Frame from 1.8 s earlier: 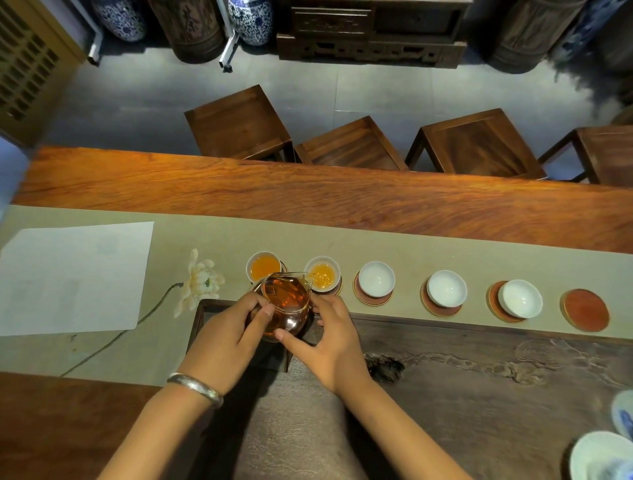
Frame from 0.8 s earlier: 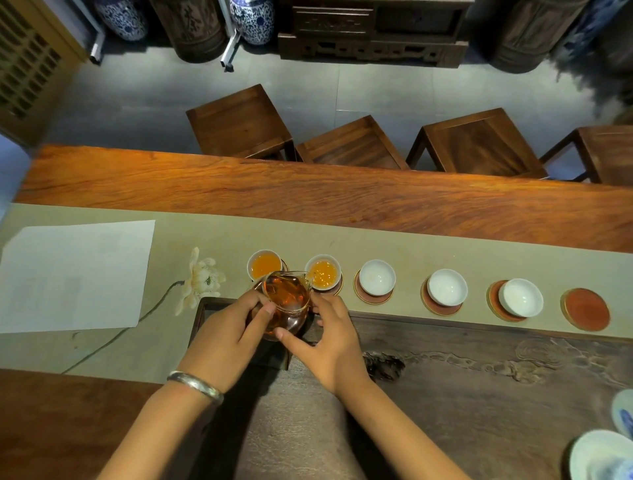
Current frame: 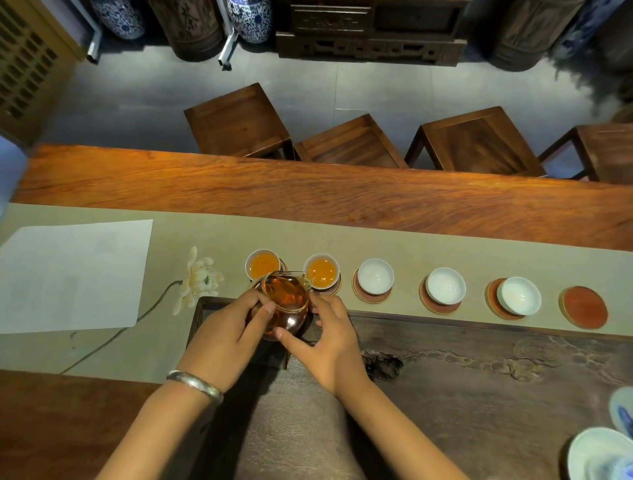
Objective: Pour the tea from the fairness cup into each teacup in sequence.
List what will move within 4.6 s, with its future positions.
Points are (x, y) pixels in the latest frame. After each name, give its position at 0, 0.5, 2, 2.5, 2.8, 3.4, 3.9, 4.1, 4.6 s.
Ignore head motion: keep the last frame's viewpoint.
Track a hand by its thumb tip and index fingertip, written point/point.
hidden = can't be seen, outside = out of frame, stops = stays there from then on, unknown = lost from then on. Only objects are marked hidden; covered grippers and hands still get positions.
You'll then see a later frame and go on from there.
glass fairness pitcher: (285, 302) (284, 301) (320, 325) (350, 316) (360, 311) (362, 306) stops
left hand: (272, 306)/(276, 316) (274, 306)/(275, 318) (301, 333)/(306, 351) (333, 323)/(338, 337) (347, 316)/(352, 330) (349, 304)/(349, 316) (352, 303)/(351, 316) stops
right hand: (276, 332)/(295, 290) (277, 331)/(294, 290) (305, 357)/(352, 305) (338, 346)/(374, 298) (349, 339)/(381, 294) (347, 332)/(378, 290) (350, 332)/(373, 293) (348, 331)/(374, 295) (349, 328)/(371, 290)

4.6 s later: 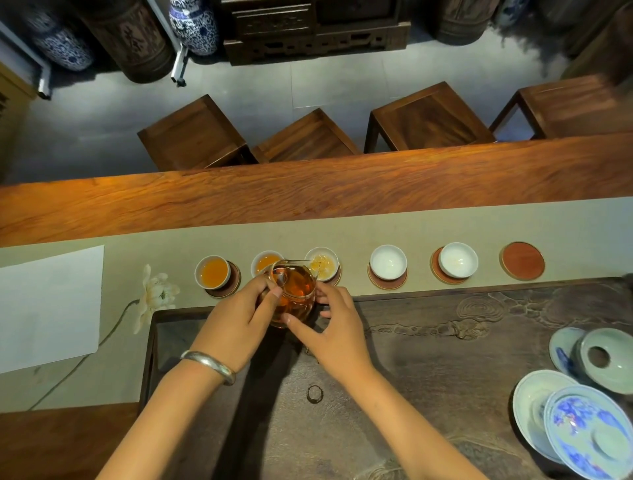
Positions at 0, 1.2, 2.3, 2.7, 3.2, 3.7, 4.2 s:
glass fairness pitcher: (292, 291) (292, 290) (290, 290) (293, 289) (320, 285) (355, 282) (367, 283)
left hand: (280, 289)/(281, 302) (282, 286)/(282, 303) (280, 286)/(276, 305) (282, 287)/(284, 299) (307, 288)/(308, 303) (345, 284)/(345, 300) (361, 280)/(361, 296)
right hand: (283, 316)/(305, 276) (284, 314)/(306, 276) (282, 315)/(305, 276) (285, 316)/(308, 274) (311, 313)/(339, 270) (345, 310)/(369, 269) (360, 309)/(378, 272)

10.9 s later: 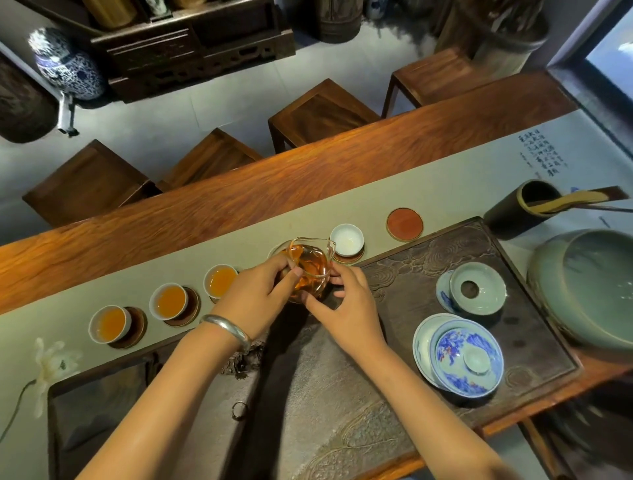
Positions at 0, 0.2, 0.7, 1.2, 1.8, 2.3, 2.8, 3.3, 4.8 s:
glass fairness pitcher: (307, 268) (311, 263) (312, 257) (313, 257) (317, 254) (319, 254) stops
left hand: (301, 267)/(299, 281) (305, 260)/(301, 276) (307, 251)/(300, 266) (308, 249)/(298, 262) (313, 246)/(303, 260) (316, 246)/(305, 261) (318, 246)/(307, 259) (319, 245)/(308, 258) (323, 243)/(315, 252)
right hand: (303, 295)/(323, 258) (306, 289)/(328, 252) (303, 280)/(324, 250) (302, 280)/(323, 253) (306, 276)/(326, 250) (308, 274)/(329, 247) (310, 275)/(329, 249) (311, 274)/(331, 250) (313, 275)/(334, 251)

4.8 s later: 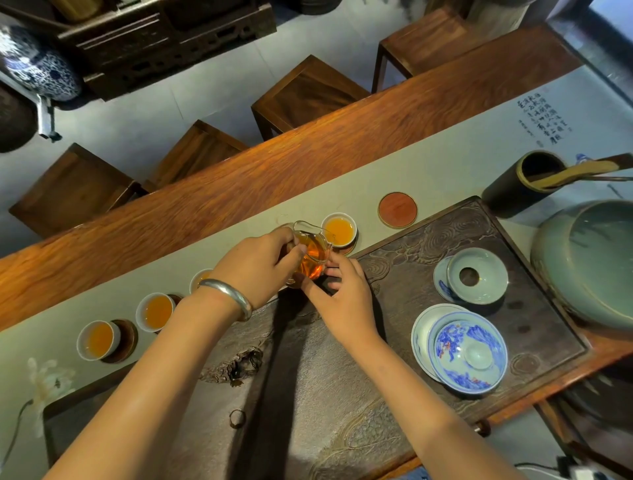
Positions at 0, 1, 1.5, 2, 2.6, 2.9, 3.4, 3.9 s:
glass fairness pitcher: (309, 253) (309, 249) (304, 252) (252, 296) outside outside outside outside
left hand: (306, 243)/(298, 253) (309, 241)/(301, 250) (291, 259)/(293, 272) (235, 323)/(245, 332) outside outside outside outside
right hand: (299, 277)/(321, 248) (300, 272)/(321, 246) (299, 279)/(329, 237) (258, 328)/(282, 266) outside/(121, 443) outside outside outside

